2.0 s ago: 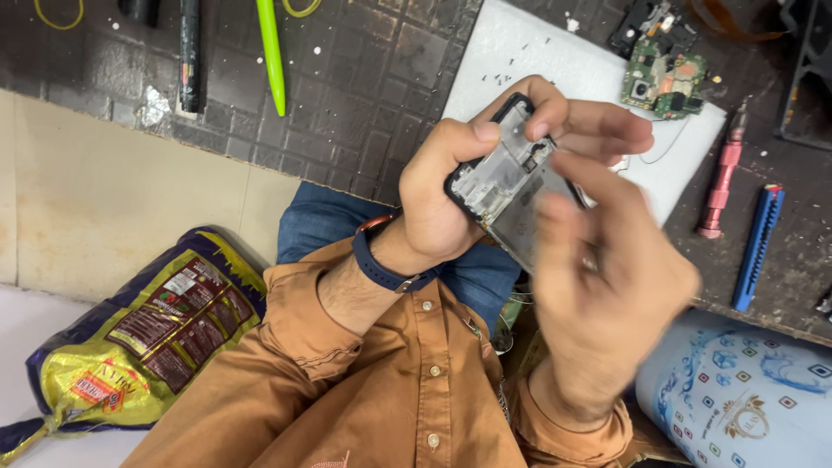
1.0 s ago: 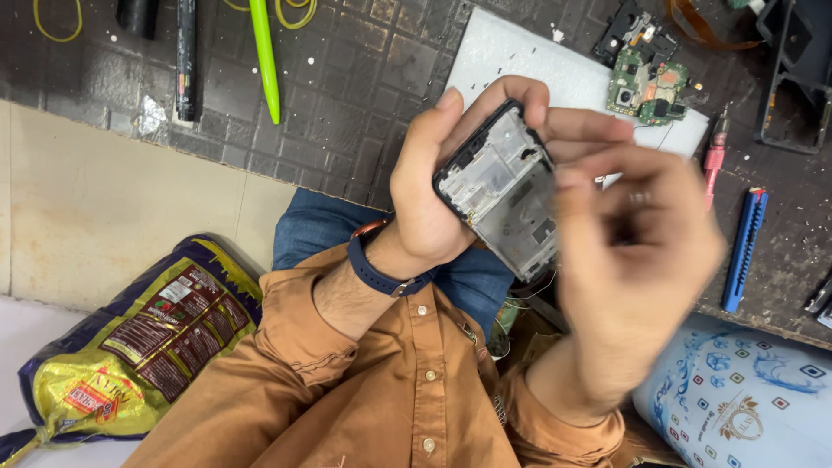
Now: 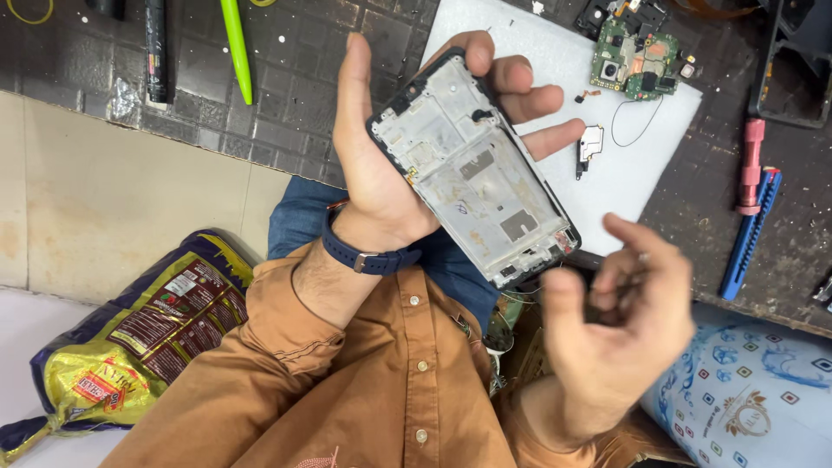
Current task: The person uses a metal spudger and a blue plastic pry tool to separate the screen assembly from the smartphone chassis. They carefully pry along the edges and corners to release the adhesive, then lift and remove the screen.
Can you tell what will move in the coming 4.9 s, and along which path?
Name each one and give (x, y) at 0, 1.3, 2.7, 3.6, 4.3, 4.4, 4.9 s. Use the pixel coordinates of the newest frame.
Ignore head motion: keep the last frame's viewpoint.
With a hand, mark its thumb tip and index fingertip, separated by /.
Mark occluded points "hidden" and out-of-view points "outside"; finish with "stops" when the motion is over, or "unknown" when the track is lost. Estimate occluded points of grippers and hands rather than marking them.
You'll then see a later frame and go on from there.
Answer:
smartphone chassis with screen: (473, 169) (494, 155) (494, 152) (487, 161) (501, 170) stops
metal tweezers: hidden hidden hidden hidden (561, 289) (566, 291) (531, 280)
left hand: (346, 34)/(460, 88) (517, 191)/(563, 61) (498, 191)/(560, 113) (464, 125)/(562, 118) (406, 121)/(581, 148) (408, 123)/(581, 150) (422, 131)/(579, 147)
right hand: (550, 259)/(620, 222) (466, 274)/(584, 244) (466, 269)/(580, 236) (615, 376)/(597, 350) (554, 302)/(581, 278) (537, 276)/(570, 260) (495, 245)/(535, 254)

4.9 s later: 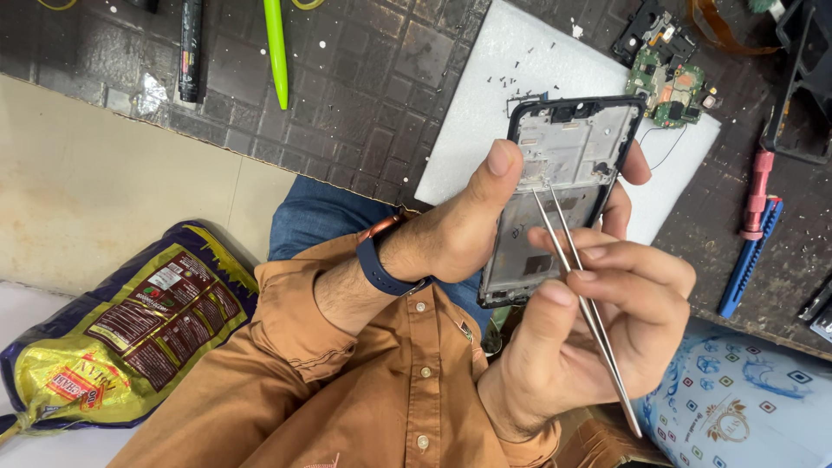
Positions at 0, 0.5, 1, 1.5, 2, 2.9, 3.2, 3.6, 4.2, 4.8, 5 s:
smartphone chassis with screen: (559, 195) (565, 196) (568, 196) (568, 197) (564, 196) (575, 187) (570, 188) stops
metal tweezers: (588, 309) (608, 301) (616, 308) (622, 307) (600, 306) (603, 290) (607, 283) (603, 284) (600, 277) (577, 279) (581, 280)
left hand: (490, 154)/(623, 177) (498, 152)/(624, 176) (501, 158)/(629, 186) (504, 162)/(627, 187) (497, 162)/(624, 183) (508, 159)/(632, 174) (511, 152)/(625, 162) (502, 166)/(616, 189) (506, 159)/(626, 178) (508, 151)/(619, 165) (511, 154)/(624, 169)
right hand: (559, 274)/(587, 282) (573, 274)/(613, 272) (579, 268)/(613, 275) (580, 262)/(618, 267) (567, 259)/(613, 273) (575, 261)/(595, 259) (575, 252)/(592, 257) (580, 270)/(588, 251) (575, 248)/(588, 259) (556, 267)/(585, 259) (557, 269)/(590, 260)

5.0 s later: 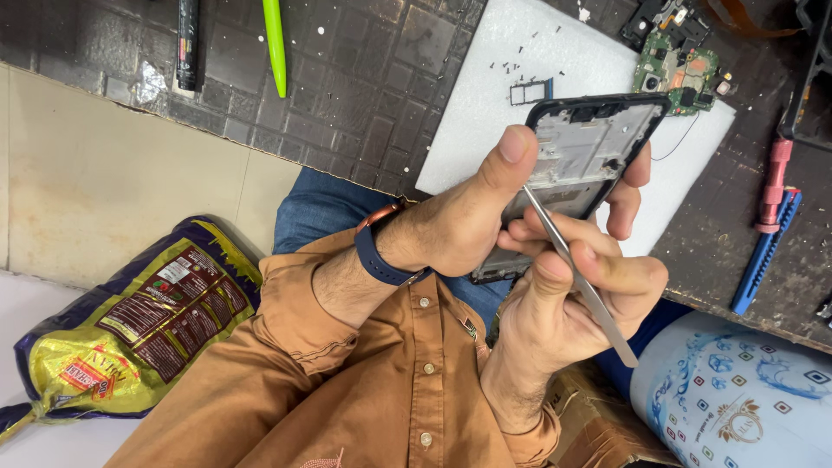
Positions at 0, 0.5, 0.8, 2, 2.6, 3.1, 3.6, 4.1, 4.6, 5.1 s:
smartphone chassis with screen: (569, 185) (570, 179) (572, 176) (564, 168) (567, 166) (575, 167) (574, 166) (572, 164) (572, 168) (570, 171)
metal tweezers: (580, 276) (601, 262) (600, 265) (561, 265) (582, 259) (588, 264) (597, 261) (606, 264) (619, 272) (625, 272)
left hand: (506, 144)/(628, 160) (508, 135)/(627, 153) (511, 129)/(625, 157) (501, 130)/(619, 165) (510, 133)/(608, 128) (513, 141)/(598, 148) (521, 140)/(599, 154) (514, 138)/(611, 132) (515, 128)/(625, 141) (510, 134)/(598, 142)
right hand: (554, 263)/(590, 254) (587, 259)/(599, 250) (583, 255)/(591, 248) (532, 238)/(559, 254) (552, 233)/(584, 237) (558, 235)/(580, 249) (570, 234)/(583, 244) (586, 239)/(595, 241) (584, 243)/(598, 246) (585, 224)/(598, 246)

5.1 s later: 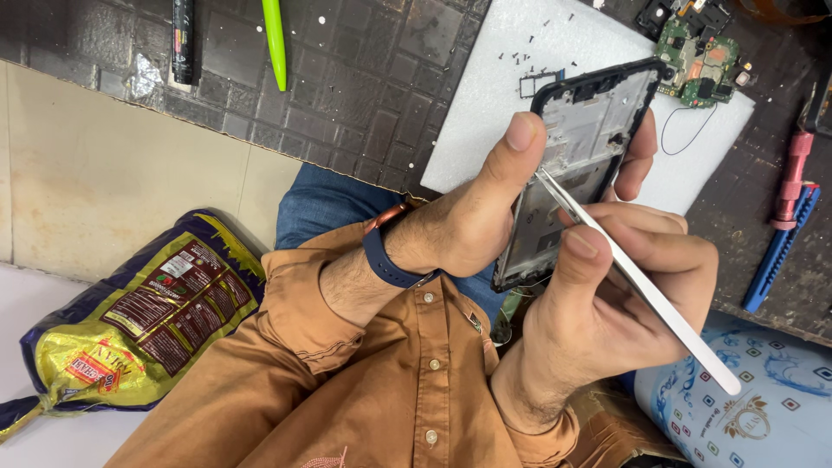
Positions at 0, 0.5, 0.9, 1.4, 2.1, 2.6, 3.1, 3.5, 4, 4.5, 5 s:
smartphone chassis with screen: (577, 166) (572, 161) (575, 161) (572, 167) (575, 175) (577, 188) (577, 186) (577, 170) (573, 171) stops
metal tweezers: (634, 276) (577, 266) (610, 247) (651, 197) (644, 251) (643, 256) (639, 264) (638, 281) (617, 302) (631, 292) (643, 277)
left hand: (512, 128)/(608, 136) (506, 124)/(628, 157) (513, 122)/(620, 115) (512, 118)/(613, 133) (514, 125)/(580, 116) (515, 132)/(584, 141) (512, 127)/(598, 144) (513, 140)/(624, 148) (514, 156)/(619, 153) (497, 140)/(589, 174) (526, 148)/(610, 138)
right hand: (591, 225)/(606, 247) (546, 237)/(572, 237) (561, 226)/(587, 218) (592, 191)/(606, 171) (574, 214)/(600, 217) (581, 225)/(600, 229) (562, 220)/(581, 233) (561, 231)/(592, 217) (532, 202)/(560, 221) (536, 201)/(564, 221) (555, 207)/(585, 212)

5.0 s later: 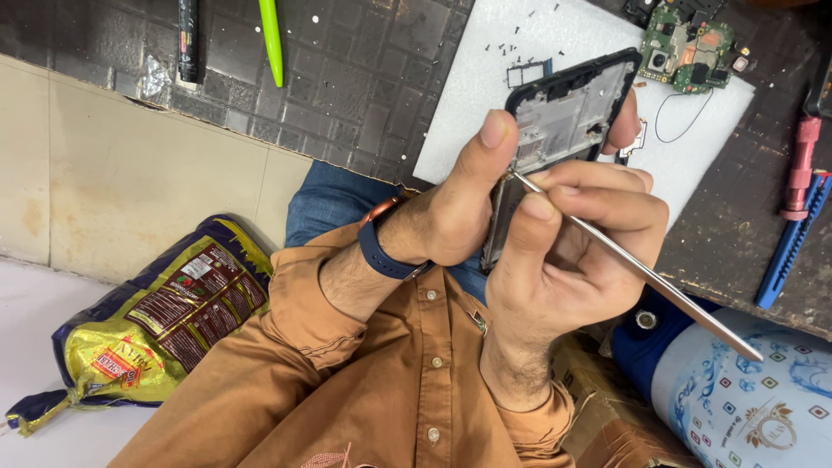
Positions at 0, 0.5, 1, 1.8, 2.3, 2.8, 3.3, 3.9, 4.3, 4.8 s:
smartphone chassis with screen: (559, 153) (554, 156) (547, 158) (562, 164) (573, 165) (574, 161) (573, 159) (568, 154) stops
metal tweezers: (629, 261) (643, 245) (641, 230) (750, 334) (753, 347) (741, 348) (695, 327) (654, 295) (655, 296) (648, 301)
left hand: (510, 137)/(599, 127) (520, 137)/(594, 125) (506, 149)/(597, 127) (564, 173)/(583, 111) (592, 186)/(588, 87) (590, 189)/(592, 92) (592, 187)/(588, 78) (586, 184)/(582, 78) (588, 181)/(578, 81) (597, 180)/(587, 83)
right hand: (538, 194)/(572, 200) (568, 200)/(593, 200) (602, 206)/(606, 203) (681, 289)/(683, 284) (647, 266)/(663, 263) (634, 257)/(661, 265) (619, 259)/(644, 270) (603, 265)/(614, 261) (592, 264)/(596, 266) (588, 266)/(602, 264)

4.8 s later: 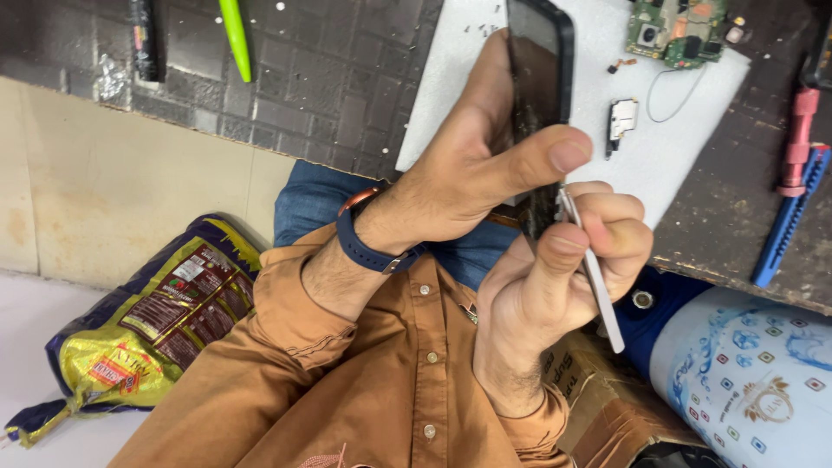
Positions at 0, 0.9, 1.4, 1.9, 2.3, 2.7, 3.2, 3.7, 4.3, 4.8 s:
smartphone chassis with screen: (539, 127) (510, 137) (499, 143) (486, 147) (497, 147) (499, 143) (495, 152) (488, 150) (490, 141) (494, 141)
metal tweezers: (590, 265) (793, 353) (722, 200) (732, 121) stops
blue utility knife: (792, 216) (792, 216) (792, 216) (792, 216) (796, 210) (806, 253) outside outside (699, 325) (674, 299)
left hand: (571, 154)/(559, 54) (513, 116)/(515, 90) (493, 109)/(509, 84) (437, 98)/(502, 88) (449, 105)/(510, 90) (452, 96)/(509, 94) (446, 99)/(504, 103) (442, 89)/(501, 97) (450, 87)/(505, 96) (464, 95)/(517, 89)
right hand: (565, 243)/(583, 242) (722, 283)/(696, 278) (674, 243)/(675, 277) (789, 276)/(820, 255) (772, 260)/(788, 260) (792, 290)/(812, 296) outside (749, 362)/(744, 335) (619, 284)/(653, 273) (564, 249)/(632, 244)

